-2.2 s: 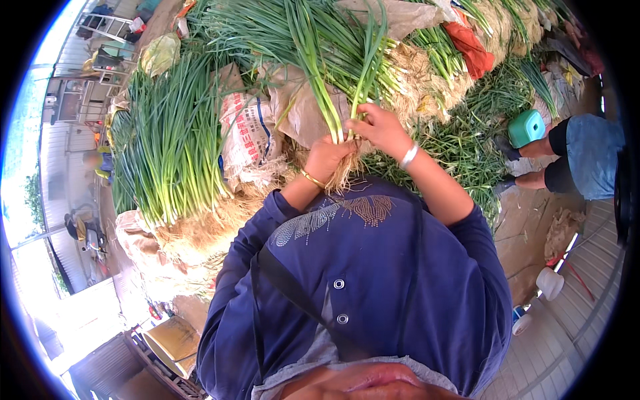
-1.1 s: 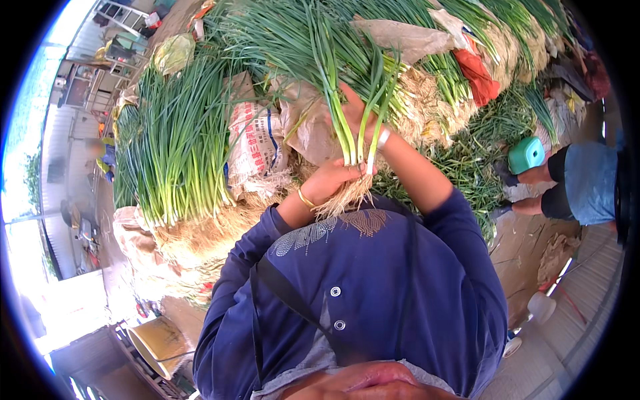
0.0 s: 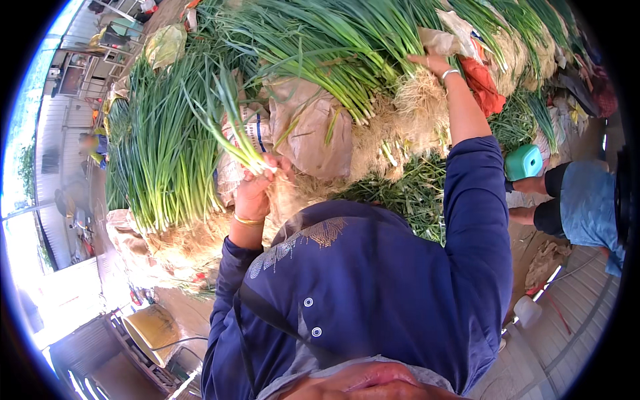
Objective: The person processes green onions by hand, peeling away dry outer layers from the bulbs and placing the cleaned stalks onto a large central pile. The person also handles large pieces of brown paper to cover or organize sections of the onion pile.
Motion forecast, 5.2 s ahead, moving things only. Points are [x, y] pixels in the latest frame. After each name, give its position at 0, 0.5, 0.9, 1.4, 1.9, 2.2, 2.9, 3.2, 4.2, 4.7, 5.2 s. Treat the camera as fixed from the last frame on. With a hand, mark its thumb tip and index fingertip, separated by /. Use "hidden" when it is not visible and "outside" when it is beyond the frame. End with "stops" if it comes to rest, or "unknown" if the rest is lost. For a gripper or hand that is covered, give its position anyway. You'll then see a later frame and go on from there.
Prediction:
bunch of green onions: [240, 142] [283, 134] [319, 134] [317, 134] [331, 133] [326, 132] [328, 141] [329, 144] [322, 144] [334, 151] [297, 146]
left hand: [272, 172]/[275, 163] [311, 151]/[314, 156] [345, 155]/[352, 153] [342, 165]/[342, 159] [334, 165]/[346, 165] [324, 161]/[334, 163] [334, 172]/[340, 170] [335, 172]/[340, 172] [337, 175]/[341, 173] [346, 183]/[352, 176] [296, 162]/[327, 154]
right hand: [412, 61]/[426, 49] [410, 100]/[415, 91] [359, 142]/[363, 128] [362, 151]/[362, 155] [354, 125]/[341, 123] [343, 123]/[339, 129] [366, 177]/[367, 185] [364, 142]/[361, 155] [415, 206]/[417, 200] [349, 175]/[356, 184] [413, 180]/[420, 183]

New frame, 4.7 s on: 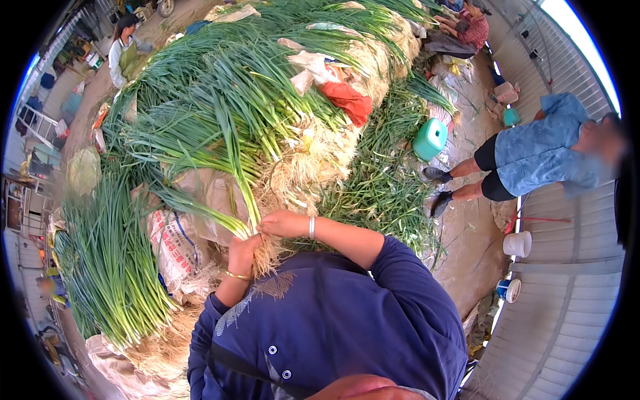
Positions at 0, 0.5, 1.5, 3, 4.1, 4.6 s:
bunch of green onions: [238, 215] [203, 221] [229, 210] [224, 222] [124, 238] [201, 209]
left hand: [260, 236]/[262, 229] [207, 233]/[228, 218] [250, 224]/[261, 221] [242, 233]/[253, 234] [120, 265]/[126, 242] [229, 218]/[233, 212]
right hand: [257, 228]/[269, 234] [321, 208]/[329, 207] [246, 178]/[241, 182] [240, 190]/[240, 199] [370, 224]/[372, 217] [254, 185]/[258, 188]

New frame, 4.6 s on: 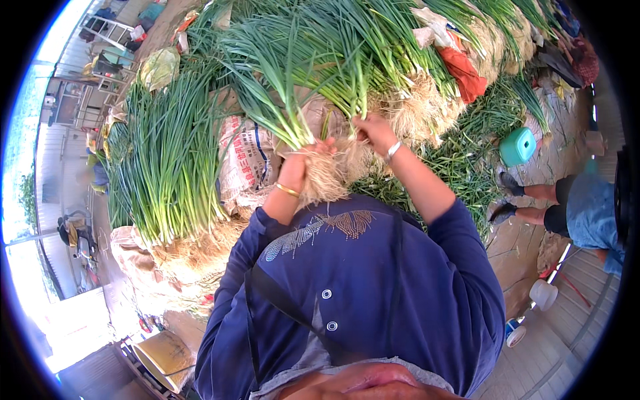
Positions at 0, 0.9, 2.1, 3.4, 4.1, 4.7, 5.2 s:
bunch of green onions: [290, 125] [299, 121] [315, 132] [298, 142] [287, 131] [305, 135] [310, 134]
left hand: [318, 143]/[324, 139] [323, 142]/[326, 146] [334, 164]/[343, 162] [316, 156]/[323, 163] [303, 154]/[313, 147] [321, 155]/[332, 154] [325, 153]/[335, 153]
right hand: [353, 119]/[355, 124] [361, 139]/[357, 140] [341, 122]/[352, 119] [352, 160]/[359, 169] [383, 106]/[393, 106] [394, 119]/[395, 124] [381, 126]/[376, 130]

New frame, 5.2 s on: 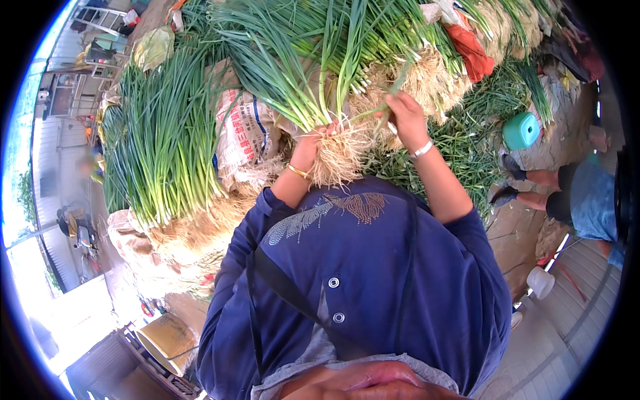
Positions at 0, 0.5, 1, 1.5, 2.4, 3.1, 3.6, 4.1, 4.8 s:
bunch of green onions: [312, 105] [301, 100] [312, 99] [322, 105] [234, 91] [300, 107] [306, 112] [310, 116] [309, 118]
left hand: [328, 125]/[338, 124] [298, 121]/[323, 115] [307, 126]/[325, 126] [321, 122]/[343, 120] [239, 110]/[255, 90] [324, 133]/[333, 133] [329, 139]/[338, 139] [334, 143]/[343, 143] [333, 149]/[340, 148]
right hand: [387, 98]/[382, 102] [391, 133]/[390, 127] [341, 102]/[334, 106] [377, 145]/[376, 147] [416, 109]/[409, 99] [336, 102]/[342, 108] [347, 106]/[357, 109] [355, 118]/[355, 117] [360, 111]/[359, 117]

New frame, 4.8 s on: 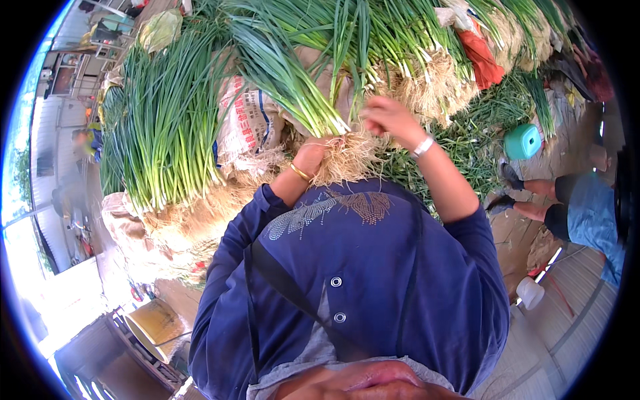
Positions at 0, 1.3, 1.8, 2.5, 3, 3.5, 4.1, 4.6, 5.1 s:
bunch of green onions: [315, 110] [307, 110] [271, 111] [255, 82] [251, 73] [306, 102] [296, 98] [309, 99] [312, 103]
left hand: [337, 143]/[344, 142] [327, 137]/[333, 141] [256, 150]/[267, 140] [197, 136]/[214, 109] [248, 107]/[263, 94] [321, 129]/[330, 131] [302, 128]/[317, 127] [317, 122]/[328, 123] [313, 126]/[326, 123]
right hand: [368, 107]/[366, 113] [382, 95]/[379, 102] [434, 71]/[434, 76] [334, 103]/[335, 98] [403, 84]/[408, 83] [354, 85]/[358, 91] [441, 98]/[438, 94] [354, 109]/[357, 112] [386, 113]/[379, 120]

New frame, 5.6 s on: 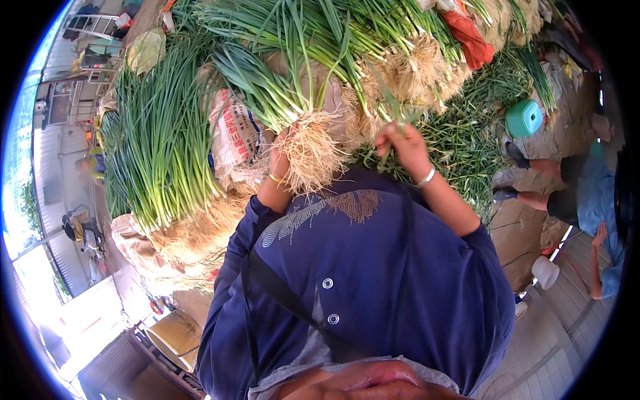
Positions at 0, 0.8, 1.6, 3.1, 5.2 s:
bunch of green onions: [290, 102] [304, 105] [232, 84] [264, 104] [94, 172]
left hand: [295, 125]/[315, 120] [300, 135]/[315, 132] [236, 160]/[249, 150] [279, 142]/[293, 136] [111, 199]/[114, 191]
right hand: [389, 128]/[383, 135] [324, 105]/[335, 119] [355, 134]/[357, 132] [395, 58]/[400, 53] [500, 144]/[500, 148]

